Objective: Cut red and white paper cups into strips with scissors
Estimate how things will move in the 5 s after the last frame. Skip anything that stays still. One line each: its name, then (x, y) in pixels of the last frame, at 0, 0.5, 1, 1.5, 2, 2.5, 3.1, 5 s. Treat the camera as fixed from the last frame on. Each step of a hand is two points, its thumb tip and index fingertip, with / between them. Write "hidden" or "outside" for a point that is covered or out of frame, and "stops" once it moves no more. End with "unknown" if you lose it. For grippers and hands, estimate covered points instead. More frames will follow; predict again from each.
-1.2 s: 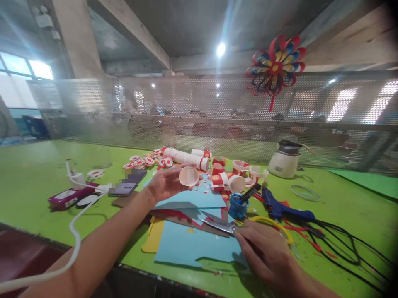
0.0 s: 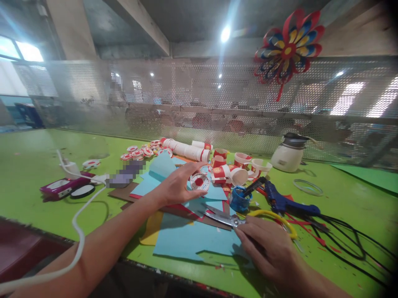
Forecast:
cut paper cup base: (198, 182) (198, 182) (198, 184) (200, 181) (187, 169) (163, 135) hidden hidden
left hand: (205, 192)/(209, 163) (206, 195)/(208, 164) (206, 197)/(208, 167) (207, 193)/(207, 166) (183, 159)/(192, 164) (170, 134)/(166, 133) (184, 159)/(181, 157) (218, 210)/(212, 211)

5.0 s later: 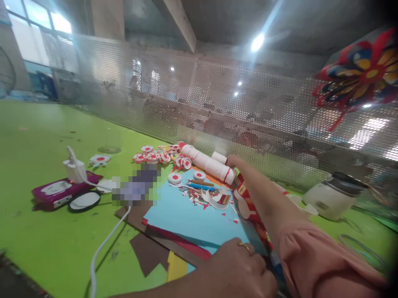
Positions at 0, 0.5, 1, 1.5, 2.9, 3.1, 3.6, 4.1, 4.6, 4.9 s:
red and white paper cup: hidden hidden hidden (293, 190) (278, 277) (272, 270) (245, 253) (248, 254) (249, 249) (257, 249)
left hand: (270, 285)/(260, 283) (263, 289)/(255, 284) (258, 274)/(250, 273) (245, 261)/(236, 253) outside/(281, 261) outside/(278, 250) (281, 280)/(258, 216) outside/(277, 222) (289, 292)/(268, 237) (291, 296)/(270, 237)

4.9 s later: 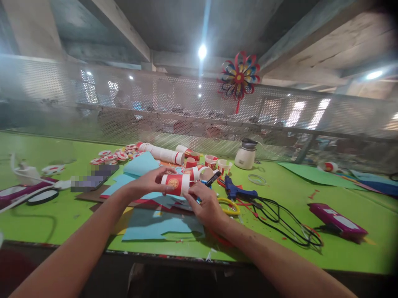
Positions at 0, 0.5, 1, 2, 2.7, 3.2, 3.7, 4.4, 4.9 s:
red and white paper cup: (176, 185) (161, 155) (170, 177) stops
left hand: (174, 188)/(177, 174) (157, 157)/(156, 152) (168, 176)/(163, 172) stops
right hand: (186, 194)/(187, 201) (204, 203)/(208, 205) (210, 170)/(211, 173) (188, 146)/(189, 143) (183, 145)/(184, 144) (193, 149)/(194, 147) (192, 153)/(192, 151) (192, 158)/(193, 157) (188, 162)/(189, 160)

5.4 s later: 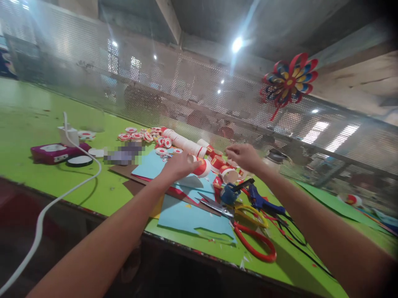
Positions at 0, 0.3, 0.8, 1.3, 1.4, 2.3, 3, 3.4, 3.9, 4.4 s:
scissors with red and yellow handles: (234, 217) (234, 217) (236, 217) (240, 195) (240, 194) (231, 210) (226, 211) (222, 218) (230, 207) (230, 206)
red and white paper cup: (201, 167) (209, 167) (195, 150) (204, 151) (203, 152) (207, 161) (203, 161) (164, 126) (204, 161) (206, 164)
left hand: (202, 162)/(191, 161) (208, 162)/(207, 163) (190, 145)/(194, 144) (201, 152)/(200, 148) (200, 151)/(199, 144) (201, 156)/(206, 145) (200, 154)/(203, 151) (152, 120)/(157, 119) (201, 155)/(206, 153) (206, 165)/(209, 158)
right hand: (224, 152)/(224, 151) (249, 222)/(239, 213) (252, 230)/(236, 205) (238, 201)/(233, 195) (238, 199)/(231, 195) (227, 220)/(223, 206) (224, 221)/(223, 205) (218, 232)/(217, 210) (227, 215)/(226, 201) (228, 215)/(226, 204)

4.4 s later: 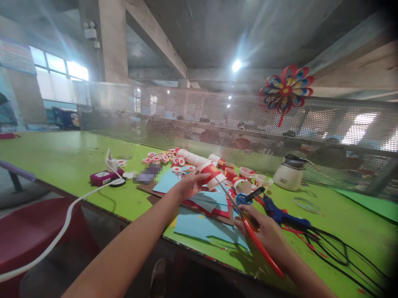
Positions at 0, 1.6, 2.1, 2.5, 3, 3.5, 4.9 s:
left hand: (211, 176)/(214, 170) (211, 174)/(215, 169) (212, 174)/(216, 170) (212, 173)/(216, 170) (211, 174)/(214, 170) (212, 175)/(215, 171) (218, 179)/(221, 175)
right hand: (238, 223)/(236, 213) (244, 220)/(240, 221) (242, 219)/(240, 221) (243, 220)/(241, 222) (242, 220)/(241, 222) (241, 220)/(241, 222) (240, 220)/(237, 219)

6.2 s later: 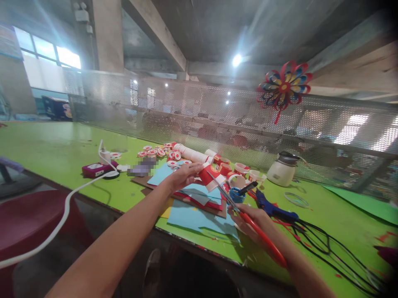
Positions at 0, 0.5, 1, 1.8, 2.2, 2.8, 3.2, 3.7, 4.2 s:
scissors with red and yellow handles: (236, 210) (237, 213) (237, 209) (236, 208) (238, 207) (237, 207) (237, 208) (236, 206) (236, 202)
red and white paper cup: (211, 178) (211, 180) (203, 172) (209, 173) (213, 171) (211, 168) (211, 169) (212, 170) (214, 171)
left hand: (203, 168)/(209, 170) (203, 172)/(209, 165) (196, 169)/(199, 160) (206, 176)/(205, 164) (209, 177)/(208, 163) stops
right hand: (234, 216)/(228, 215) (233, 218)/(228, 218) (241, 220)/(230, 208) (241, 219)/(232, 203) (239, 215)/(233, 200) (241, 217)/(234, 199) (242, 219)/(234, 200) (242, 217)/(235, 199) (242, 213)/(236, 195)

